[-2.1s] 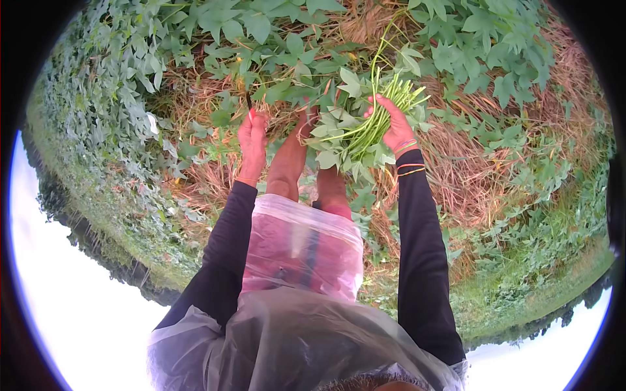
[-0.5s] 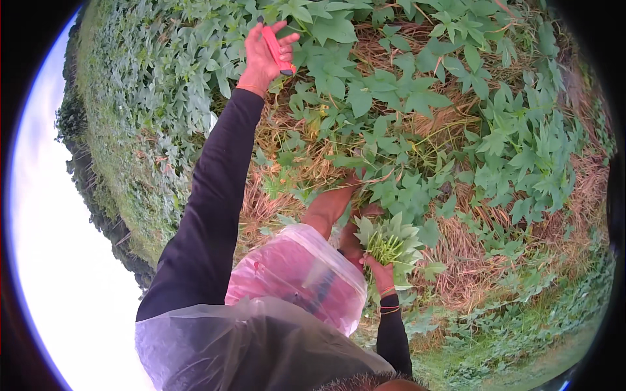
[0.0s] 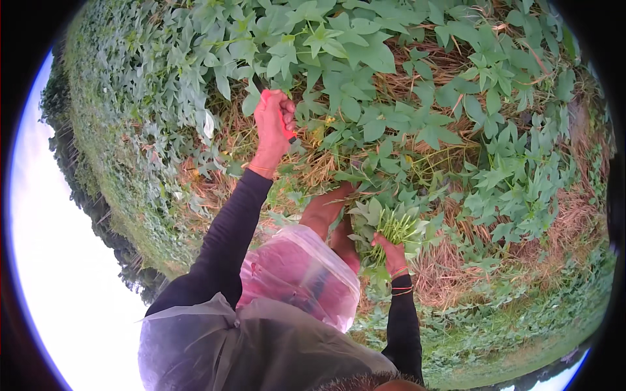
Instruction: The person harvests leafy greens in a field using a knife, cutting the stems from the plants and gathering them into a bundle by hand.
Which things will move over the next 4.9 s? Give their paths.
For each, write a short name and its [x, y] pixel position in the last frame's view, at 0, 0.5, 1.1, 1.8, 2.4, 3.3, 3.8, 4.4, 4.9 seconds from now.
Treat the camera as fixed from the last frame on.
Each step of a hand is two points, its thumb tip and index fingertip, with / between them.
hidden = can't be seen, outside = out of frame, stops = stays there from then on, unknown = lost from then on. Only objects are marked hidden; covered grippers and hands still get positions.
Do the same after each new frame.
red-handled knife: [277, 112] [409, 154] [427, 156] [370, 116] [363, 172] [363, 198] [368, 200] [367, 214] [330, 180]
bundle of leafy green stems: [391, 231] [360, 122] [394, 193] [382, 194] [375, 227] [382, 212] [372, 228] [371, 227] [366, 229]
left hand: [275, 91]/[284, 98] [393, 160]/[394, 143] [417, 151]/[420, 138] [372, 124]/[373, 131] [370, 160]/[381, 165] [372, 205]/[367, 208] [374, 206]/[366, 208] [369, 223]/[361, 217] [328, 188]/[325, 185]
right hand: [377, 236]/[376, 235] [417, 124]/[400, 119] [435, 179]/[428, 184] [418, 200]/[410, 204] [402, 224]/[394, 229] [365, 207]/[368, 202] [367, 224]/[366, 211] [368, 224]/[364, 217] [367, 231]/[361, 227]

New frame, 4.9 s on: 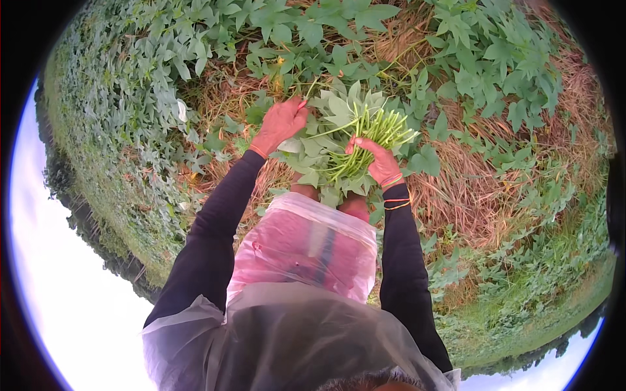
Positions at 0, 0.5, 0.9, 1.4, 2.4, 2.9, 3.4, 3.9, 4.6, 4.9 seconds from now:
red-handled knife: [302, 105] [335, 141] [332, 142] [331, 128] [319, 90] [299, 97] [187, 65] [302, 70] [355, 160] [371, 182]
bundle of leafy green stems: [358, 140] [374, 133] [377, 130] [379, 130] [356, 124] [310, 109] [302, 102] [303, 55] [363, 66] [354, 114]
left hand: [303, 113]/[299, 112] [344, 147]/[339, 137] [338, 154]/[338, 139] [320, 135]/[323, 122] [319, 95]/[327, 107] [302, 94]/[305, 111] [177, 54]/[191, 49] [305, 73]/[300, 73] [347, 170]/[342, 164] [364, 190]/[354, 185]
right hand: [359, 140]/[352, 141] [387, 115]/[379, 114] [392, 110]/[384, 109] [387, 113]/[379, 112] [350, 130]/[346, 126] [290, 146]/[286, 138] [303, 110]/[294, 124] [323, 30]/[305, 44] [345, 62]/[349, 74] [332, 90]/[334, 102]

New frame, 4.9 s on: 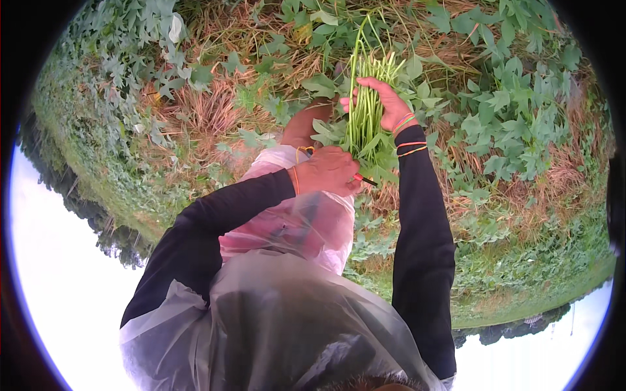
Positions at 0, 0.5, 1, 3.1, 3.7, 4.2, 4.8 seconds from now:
red-handled knife: [361, 178] [343, 135] [301, 87] hidden [335, 114] [335, 144] [334, 144]
bundle of leafy green stems: [372, 112] [377, 127] [376, 139] [360, 158] [392, 88] [343, 91] [356, 104]
left hand: [353, 184]/[344, 174] [344, 144]/[346, 136] [303, 88]/[296, 89] unknown
right hand: [362, 79]/[356, 90] [385, 97]/[370, 100] [372, 133]/[364, 134] [346, 163]/[343, 170] [389, 73]/[376, 82] [329, 71]/[322, 80] [351, 84]/[341, 87]

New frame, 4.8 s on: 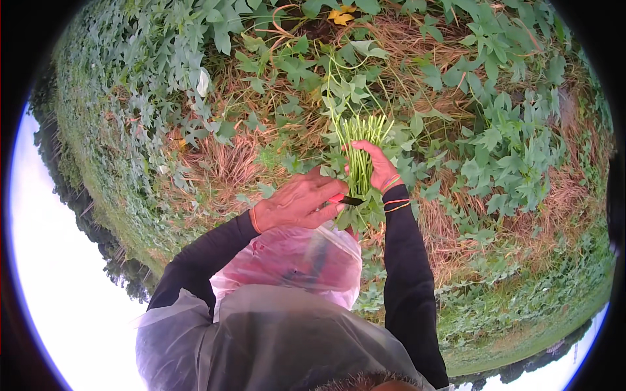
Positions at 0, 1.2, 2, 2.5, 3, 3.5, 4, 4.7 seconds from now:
red-handled knife: [341, 198] [374, 106] [462, 118] [447, 182] [435, 196] [446, 214] [454, 208] hidden
bundle of leafy green stems: [362, 161] [394, 160] [469, 229] [489, 243] [465, 196] [449, 230] [446, 223] [442, 222]
left hand: [335, 207]/[341, 192] [377, 110]/[370, 118] [471, 117]/[464, 121] [446, 186]/[443, 181] [439, 199]/[434, 197] [449, 218]/[442, 215] [451, 215]/[447, 207] [441, 156]/[430, 148]
right hand: [357, 144]/[349, 146] [393, 144]/[379, 135] [468, 237]/[464, 229] [484, 244]/[479, 238] [456, 182]/[448, 190] [452, 225]/[447, 222] [459, 227]/[453, 223] [453, 233]/[449, 228]

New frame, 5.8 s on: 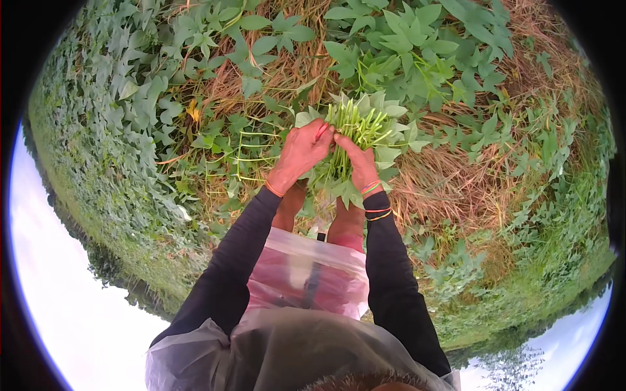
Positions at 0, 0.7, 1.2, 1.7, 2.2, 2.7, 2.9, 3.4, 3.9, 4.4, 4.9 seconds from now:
red-handled knife: [322, 130] [322, 97] [368, 95] [392, 166] [377, 163] [421, 139] [353, 97] [458, 53] [334, 24] [302, 14] [259, 35]
bundle of leafy green stems: [356, 145] [407, 178] [391, 201] [430, 189] [399, 168] [398, 175] [403, 178] [391, 199] [410, 194] [358, 83] [324, 28]
left hand: [331, 131]/[322, 136] [334, 101]/[336, 107] [380, 84]/[377, 92] [395, 170]/[388, 166] [376, 169]/[371, 164] [420, 141]/[412, 136] [359, 102]/[349, 105] [464, 54]/[446, 48] outside/[348, 22] outside/[314, 5] [255, 15]/[264, 31]
right hand: [342, 141]/[336, 134] [375, 195]/[383, 183] [379, 228]/[374, 224] [446, 166]/[435, 164] [407, 141]/[396, 139] [419, 155]/[407, 149] [417, 173]/[404, 167] [368, 222]/[369, 205] [393, 219]/[385, 217] [382, 49]/[359, 50] [370, 13]/[347, 5]

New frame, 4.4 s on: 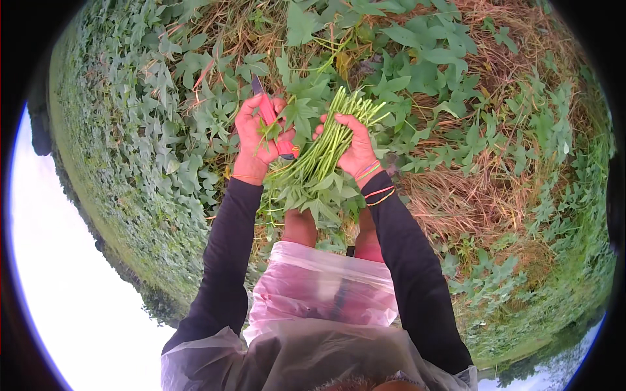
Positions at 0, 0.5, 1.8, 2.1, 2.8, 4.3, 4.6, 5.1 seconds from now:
red-handled knife: [269, 117] [254, 127] [287, 69] [291, 73] [307, 89] [269, 122] [365, 113] [361, 86]
bundle of leafy green stems: [326, 152] [300, 104] [314, 158] [287, 203] [337, 167] [337, 137] [344, 158] [355, 160]
left hand: [258, 96]/[274, 109] [247, 110]/[256, 123] [293, 74]/[289, 80] [357, 73]/[351, 83] [311, 75]/[321, 94] [273, 110]/[277, 114] [359, 116]/[353, 109] [361, 93]/[351, 89]
right hand: [336, 118]/[321, 124] [331, 79]/[312, 77] [275, 182]/[273, 170] [265, 230]/[256, 220] [341, 154]/[328, 152] [382, 135]/[373, 121] [389, 159]/[381, 152] [390, 156]/[386, 150]

